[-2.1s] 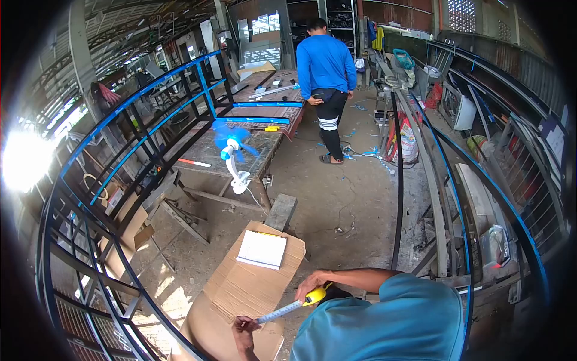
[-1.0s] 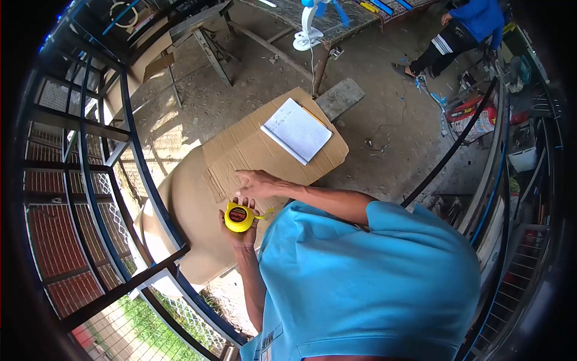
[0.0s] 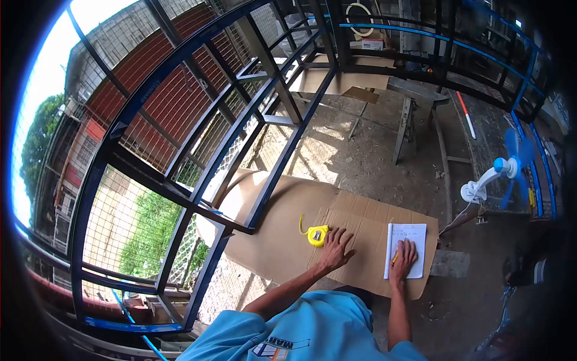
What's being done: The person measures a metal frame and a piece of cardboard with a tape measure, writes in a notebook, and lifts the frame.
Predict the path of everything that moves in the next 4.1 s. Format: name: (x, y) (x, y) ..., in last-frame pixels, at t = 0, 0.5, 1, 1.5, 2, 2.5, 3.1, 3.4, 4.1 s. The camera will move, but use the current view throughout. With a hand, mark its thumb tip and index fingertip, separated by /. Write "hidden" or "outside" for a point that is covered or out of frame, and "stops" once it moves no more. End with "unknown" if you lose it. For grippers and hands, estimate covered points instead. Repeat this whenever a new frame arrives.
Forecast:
yellow pencil: (396, 256) (433, 240) (421, 240) (416, 246) (418, 252) hidden hidden hidden hidden
black metal frame with blue film: (221, 131) (221, 131) (221, 131) (221, 131) (221, 131) (221, 131) (221, 131) (186, 167) (173, 169)
left hand: (354, 251)/(351, 232) (272, 281)/(261, 277) (339, 251)/(331, 246) (320, 278)/(314, 273) (292, 285)/(289, 285) (269, 320)/(271, 323) (123, 290)/(124, 279) (82, 294)/(78, 279) (72, 277)/(67, 264)
right hand: (396, 256)/(402, 242) (426, 247)/(434, 241) (419, 251)/(425, 249) (416, 260)/(423, 256) (421, 260)/(427, 257) (344, 248)/(346, 245) (231, 222)/(238, 222) (212, 206)/(224, 205) (211, 205)/(211, 204)

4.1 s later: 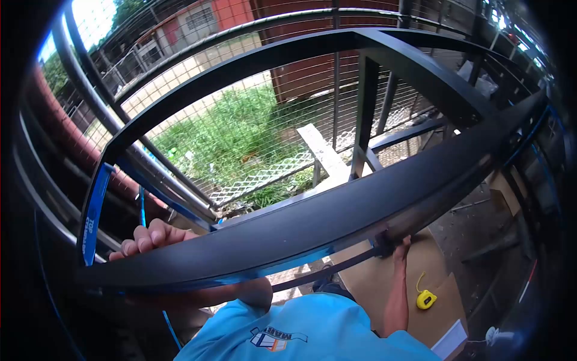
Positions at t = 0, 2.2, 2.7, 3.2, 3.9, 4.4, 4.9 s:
black metal frame with blue film: (388, 153) hidden hidden (455, 138) (437, 104) stops

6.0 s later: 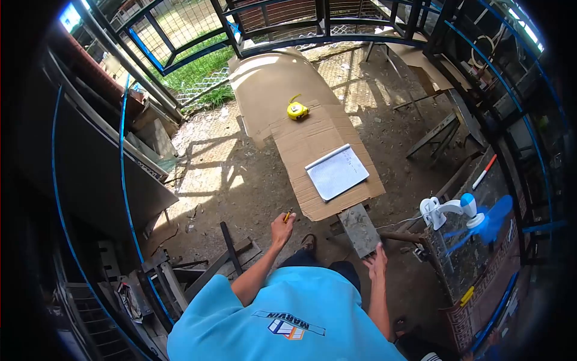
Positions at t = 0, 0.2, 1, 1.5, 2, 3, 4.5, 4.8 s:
yellow tape measure: (298, 111) (298, 111) (298, 111) (298, 111) (298, 111) (298, 111) (197, 91) (214, 55)
yellow pencil: (288, 216) (283, 203) (254, 157) (254, 135) (317, 131) (326, 169) (338, 45) (283, 27)
left hand: (294, 214)/(288, 222) (289, 202)/(285, 210) (257, 155)/(254, 161) (258, 132)/(260, 140) (316, 135)/(314, 137) (317, 128)/(324, 115) (213, 93)/(213, 97) (226, 46)/(226, 48)
right hand: (379, 245)/(378, 245) (375, 242)/(372, 243) (377, 235)/(371, 239) (376, 231)/(382, 244) (376, 233)/(391, 239) (320, 169)/(331, 174) (329, 42)/(331, 46) (277, 24)/(277, 27)

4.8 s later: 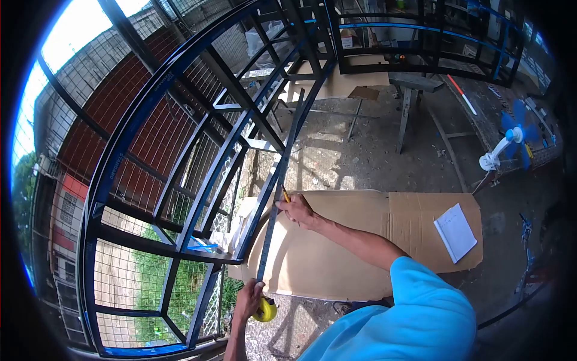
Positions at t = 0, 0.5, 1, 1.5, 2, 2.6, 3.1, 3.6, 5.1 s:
yellow tape measure: (264, 310) (234, 275) (204, 215) (207, 182) (215, 183) (221, 182) (225, 177) (223, 181) (349, 258)
yellow pencil: (287, 196) (279, 113) (267, 99) (263, 78) (270, 85) (266, 86) (270, 86) (350, 244) (464, 227)
left hand: (261, 287)/(260, 287) (228, 244)/(227, 247) (208, 182)/(207, 188) (207, 153)/(204, 156) (215, 158)/(211, 156) (212, 165)/(212, 160) (217, 157)/(215, 156) (213, 157)/(213, 153) (446, 236)/(440, 219)
right hand: (277, 201)/(281, 204) (269, 117)/(271, 121) (257, 100)/(260, 104) (252, 81)/(257, 84) (257, 87)/(259, 91) (258, 87)/(259, 92) (261, 88)/(263, 93) (345, 230)/(336, 240) (458, 227)/(453, 225)

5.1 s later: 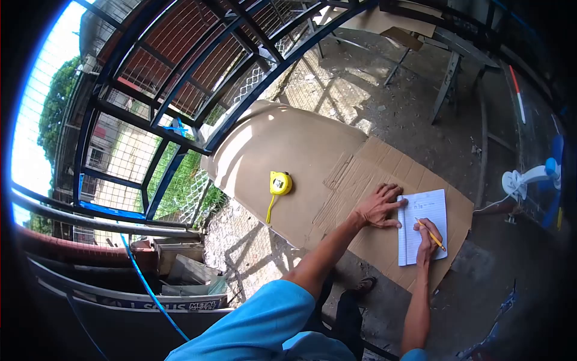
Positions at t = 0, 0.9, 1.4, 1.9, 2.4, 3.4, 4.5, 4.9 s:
yellow tape measure: (280, 183) (280, 183) (279, 183) (261, 149) (292, 90) (293, 96) (336, 201) (336, 189)
yellow pencil: (431, 235) (401, 246) (395, 248) hidden hidden hidden (409, 259) (400, 239)
left hand: (401, 226)/(406, 200) (400, 222)/(404, 193) (292, 192)/(285, 175) (260, 138)/(270, 129) outside (192, 16)/(196, 13) (368, 215)/(373, 203) (388, 215)/(393, 196)
right hand: (423, 227)/(420, 221) (400, 244)/(404, 233) (388, 237)/(393, 233) (260, 129)/(261, 140) (325, 108)/(332, 111) (290, 97)/(295, 99) (394, 250)/(408, 240) (391, 240)/(399, 228)

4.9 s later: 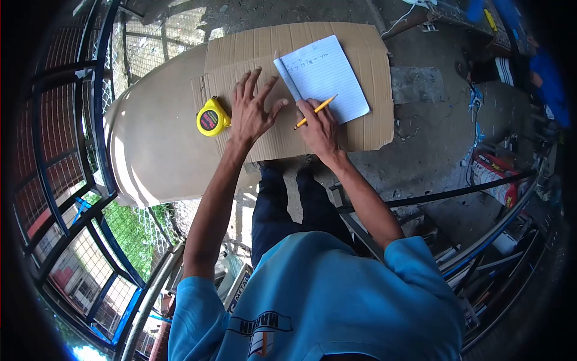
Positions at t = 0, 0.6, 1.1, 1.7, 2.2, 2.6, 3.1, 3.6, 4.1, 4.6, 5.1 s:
yellow tape measure: (213, 118) (213, 118) (213, 118) (213, 118) (213, 118) (213, 118) (213, 118) (213, 118) (213, 118) (213, 121) (225, 180)
yellow pencil: (316, 111) (325, 78) (320, 82) (319, 83) (316, 87) (316, 88) (327, 83) (331, 69) (339, 75) (371, 69) (344, 86)
white lined notebook: (323, 83) (311, 79) stops
left hand: (281, 99)/(270, 77) (297, 100)/(277, 68) (295, 97)/(274, 69) unknown
right hand: (306, 119)/(304, 102) (317, 74)/(315, 73) (300, 80)/(310, 82) (299, 80)/(309, 83) (296, 83)/(306, 85) (297, 79)/(305, 83) (307, 75)/(314, 80) (311, 64)/(318, 69) (318, 70)/(319, 69) (363, 85)/(371, 82) (343, 105)/(349, 87)

